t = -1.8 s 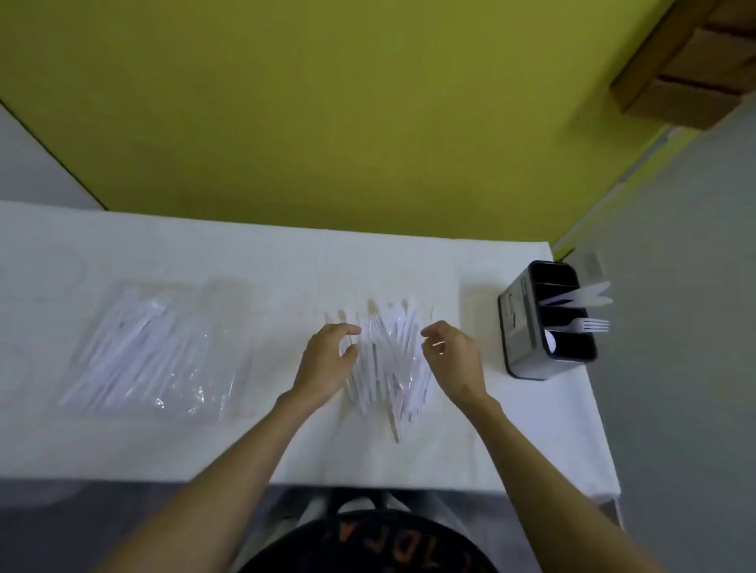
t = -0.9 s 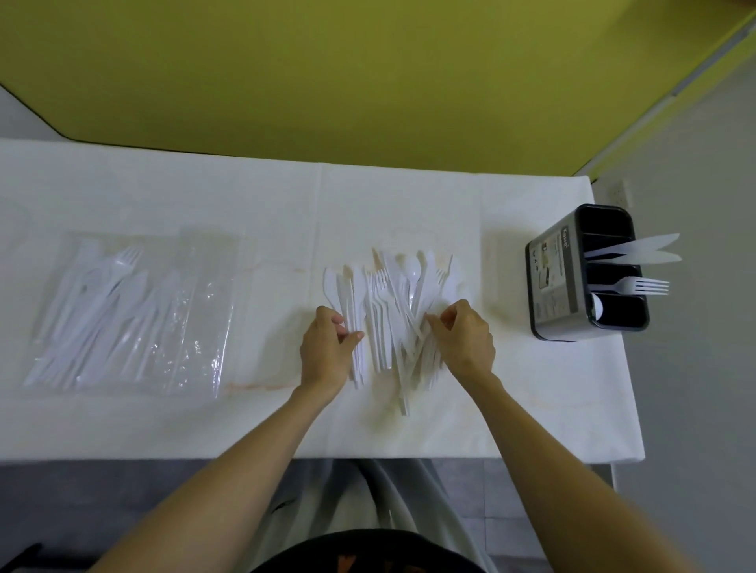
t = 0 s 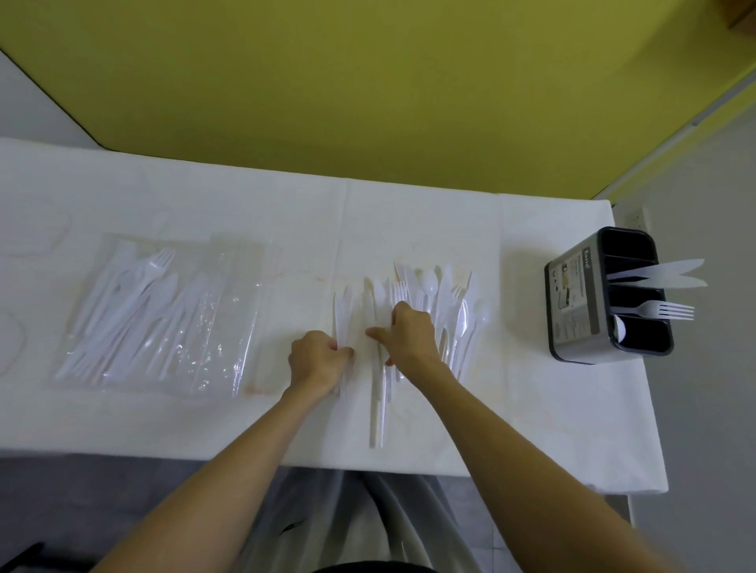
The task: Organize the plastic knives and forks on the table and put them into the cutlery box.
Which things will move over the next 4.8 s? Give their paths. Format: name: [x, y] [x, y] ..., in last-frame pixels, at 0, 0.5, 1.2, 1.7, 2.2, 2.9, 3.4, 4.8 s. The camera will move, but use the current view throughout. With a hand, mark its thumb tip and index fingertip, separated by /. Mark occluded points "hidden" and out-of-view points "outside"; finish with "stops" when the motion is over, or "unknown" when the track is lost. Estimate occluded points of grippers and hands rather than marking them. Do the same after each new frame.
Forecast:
bunch of white plastic knives: [341, 331] [367, 333] [347, 328] [337, 331] [341, 329] [557, 186] [651, 236] hidden
bunch of white plastic knives: hidden hidden [401, 325] [389, 323] [392, 324] [727, 224] [686, 262] [658, 273]
left hand: [347, 352]/[336, 363] [383, 347]/[366, 359] [349, 353]/[339, 361] [348, 356]/[332, 365] [348, 355]/[341, 359] [589, 227]/[570, 231] [636, 256]/[618, 264] [377, 320]/[367, 342]
right hand: [371, 329]/[391, 326] [414, 320]/[430, 326] [404, 331]/[414, 336] [390, 333]/[397, 336] [395, 339]/[401, 337] [701, 227]/[704, 242] [680, 267]/[689, 286] [430, 330]/[442, 332]

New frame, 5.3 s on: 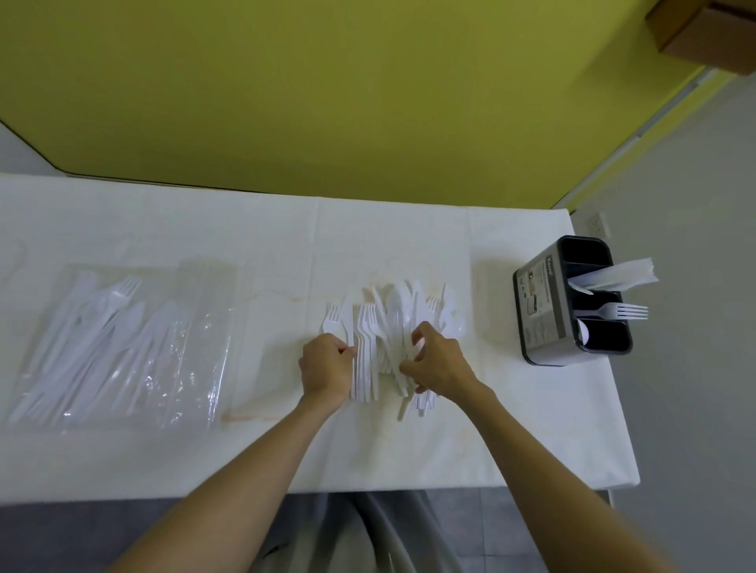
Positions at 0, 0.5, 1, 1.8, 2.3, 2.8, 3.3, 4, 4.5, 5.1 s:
few white plastic knives: hidden hidden [343, 332] [410, 320] [400, 327] [525, 210] [597, 252] [610, 265] hidden hidden
few white plastic knives: hidden [406, 328] [445, 339] [476, 343] [486, 345] [698, 228] [654, 248] [690, 233] [617, 270] hidden
white plastic fork: [330, 337] [315, 343] [311, 352] stops
left hand: [346, 351]/[343, 367] [329, 363]/[326, 373] [345, 346]/[337, 361] [428, 343]/[417, 353] [419, 359]/[412, 357] [544, 244]/[534, 248] [586, 268]/[576, 265] [578, 266]/[578, 276] [579, 269]/[584, 264] [439, 365]/[418, 361]
right hand: [402, 364]/[411, 347] [406, 358]/[414, 362] [431, 344]/[446, 353] [458, 361]/[459, 354] [471, 366]/[471, 361] [635, 238]/[630, 246] [613, 268]/[618, 278] [672, 225]/[673, 237] [653, 254]/[624, 258] [472, 390]/[492, 409]

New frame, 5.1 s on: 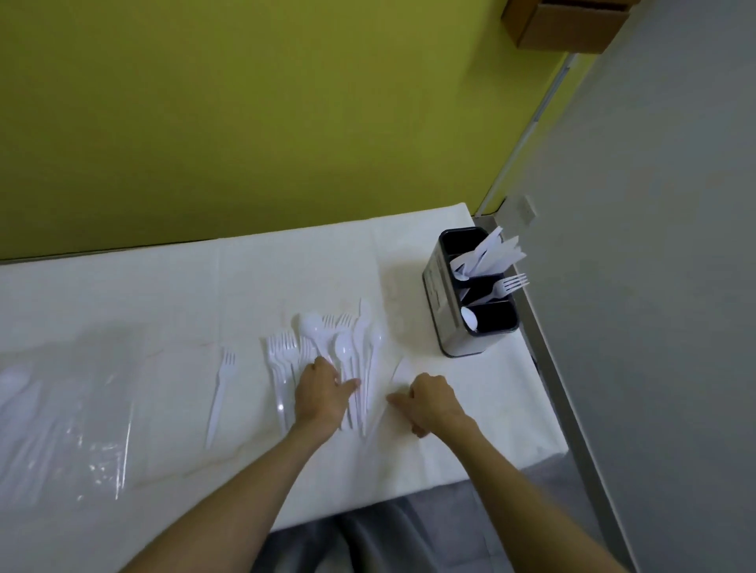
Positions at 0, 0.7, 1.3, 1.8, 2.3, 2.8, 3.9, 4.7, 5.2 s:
white plastic knives: hidden hidden hidden [354, 369] [348, 353] [335, 359] [466, 222] [468, 254] hidden
white plastic knives: [385, 402] [388, 385] [396, 355] [384, 373] [392, 379] [362, 346] [530, 228] [494, 248] hidden
left hand: [357, 379]/[336, 379] [339, 369]/[328, 370] [351, 378]/[336, 401] [341, 383]/[337, 389] [341, 373]/[334, 382] [337, 388]/[328, 397] [467, 237]/[463, 241] [450, 262]/[456, 255] [393, 263]/[400, 263]
right hand: [392, 396]/[412, 411] [392, 368]/[400, 378] [387, 361]/[389, 372] [388, 365]/[398, 379] [392, 380]/[406, 385] [362, 344]/[370, 348] [512, 227]/[512, 243] [501, 242]/[495, 246] [462, 269]/[458, 257]

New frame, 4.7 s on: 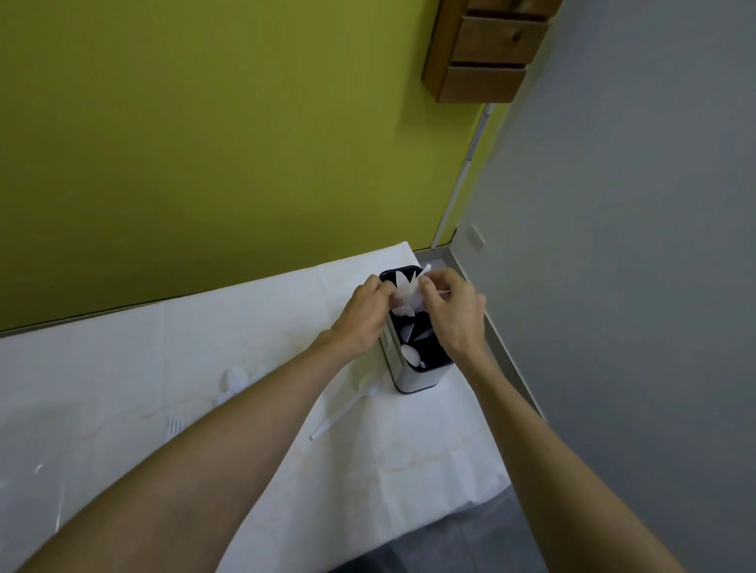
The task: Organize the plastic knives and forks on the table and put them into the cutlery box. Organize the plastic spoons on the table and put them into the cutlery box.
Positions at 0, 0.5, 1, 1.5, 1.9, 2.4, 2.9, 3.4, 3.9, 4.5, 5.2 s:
bunch of white plastic forks: [227, 443] [227, 443] [227, 443] [214, 440] [197, 441] [198, 440] [200, 437] [207, 436] [205, 436] [207, 434] [201, 439]
left hand: [387, 303]/[393, 295] [331, 310]/[339, 309] [215, 454]/[205, 452] [225, 455]/[215, 465] [223, 451]/[201, 454] [234, 453]/[213, 452] [232, 449]/[225, 436] [229, 429]/[212, 430] [227, 430]/[206, 431] [233, 436]/[209, 439] [218, 444]/[201, 451]
right hand: [427, 280]/[424, 284] [392, 311]/[387, 299] [261, 427]/[283, 429] [301, 412]/[316, 420] [285, 401]/[303, 403] [300, 407]/[312, 419] [291, 400]/[308, 406] [340, 397]/[347, 412] [314, 405]/[321, 407] [318, 396]/[323, 406] [288, 406]/[289, 408]

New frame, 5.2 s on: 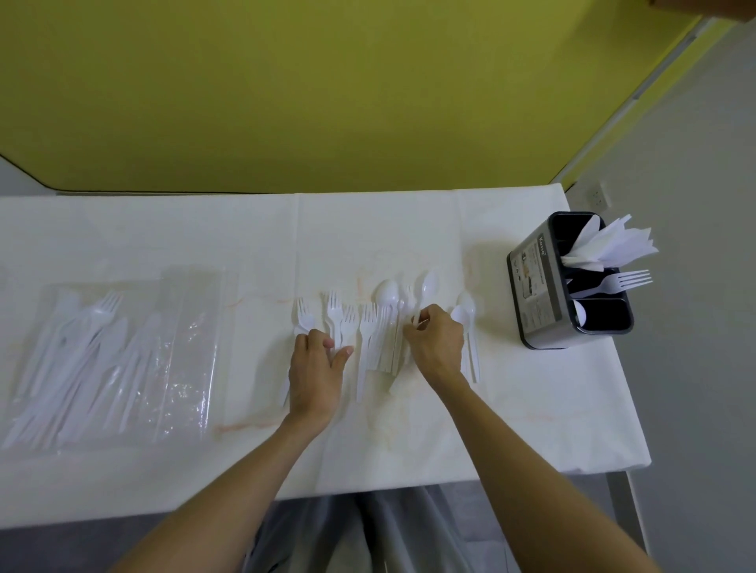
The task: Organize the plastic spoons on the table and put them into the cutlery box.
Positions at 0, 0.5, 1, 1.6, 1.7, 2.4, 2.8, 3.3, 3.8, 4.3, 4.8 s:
bunch of white plastic forks: [334, 337] [330, 338] [318, 336] [312, 344] [313, 347] [284, 342] [300, 342] [373, 303] [557, 228] [580, 257] [593, 279]
bunch of white plastic forks: [408, 328] [419, 327] [373, 338] [388, 334] [387, 335] [380, 335] [379, 337] [460, 297] [693, 265] [624, 268] [603, 281]
left hand: [348, 345]/[331, 347] [343, 352]/[336, 351] [333, 345]/[326, 348] [314, 354]/[310, 361] [314, 352]/[306, 359] [282, 352]/[272, 354] [286, 352]/[284, 346] [388, 306]/[376, 320] [582, 236]/[580, 255] [598, 273]/[579, 271] [598, 307]/[592, 276]
right hand: [415, 329]/[418, 330] [413, 325]/[419, 337] [367, 357]/[375, 362] [385, 348]/[389, 350] [382, 349]/[387, 350] [372, 348]/[381, 352] [367, 351]/[368, 344] [447, 308]/[446, 301] [663, 268]/[664, 270] [614, 281]/[624, 287] [624, 312]/[619, 274]

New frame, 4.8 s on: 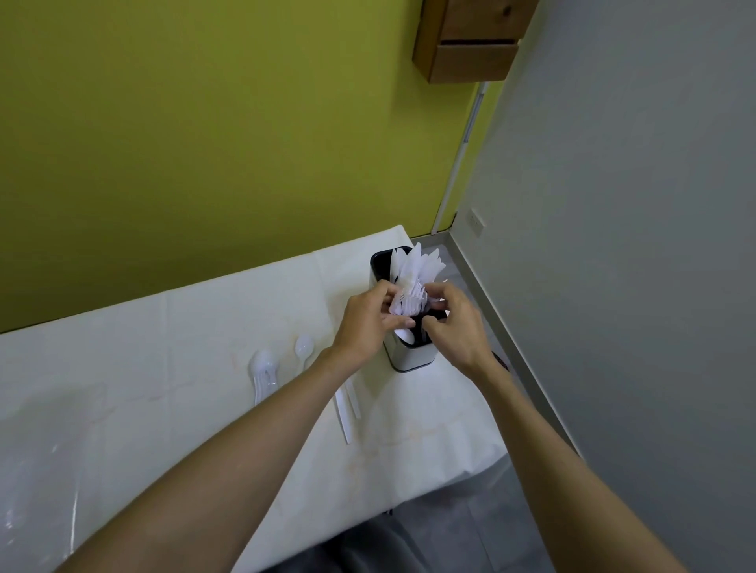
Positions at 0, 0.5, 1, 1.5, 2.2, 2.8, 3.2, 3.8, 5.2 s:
bunch of white plastic spoons: [263, 380] [263, 380] [263, 380] [235, 393] [231, 392] [221, 392] [323, 302] [417, 316] [431, 328]
bunch of white plastic spoons: [345, 405] [345, 405] [345, 405] [336, 381] [335, 377] [313, 386] [414, 298] [446, 309] [440, 321]
small stack of white plastic spoons: hidden hidden [265, 388] [265, 388] [265, 388] [265, 388] [265, 388] [265, 388] [247, 383]
white plastic spoon: [302, 357] [302, 357] [302, 357] [302, 357] [302, 357] [302, 357] [302, 357] [302, 357] [279, 376]
left hand: [411, 323]/[402, 299] [324, 316]/[327, 307] [263, 410]/[246, 414] [230, 421]/[232, 429] [236, 413]/[217, 428] [232, 401]/[235, 414] [348, 321]/[343, 328] [412, 327]/[408, 333] [242, 422]/[243, 426]
right hand: [432, 321]/[422, 292] [393, 317]/[383, 309] [290, 410]/[307, 424] [330, 380]/[348, 373] [326, 381]/[336, 379] [307, 395]/[316, 399] [396, 310]/[394, 315] [438, 323]/[437, 329] [274, 394]/[286, 383]

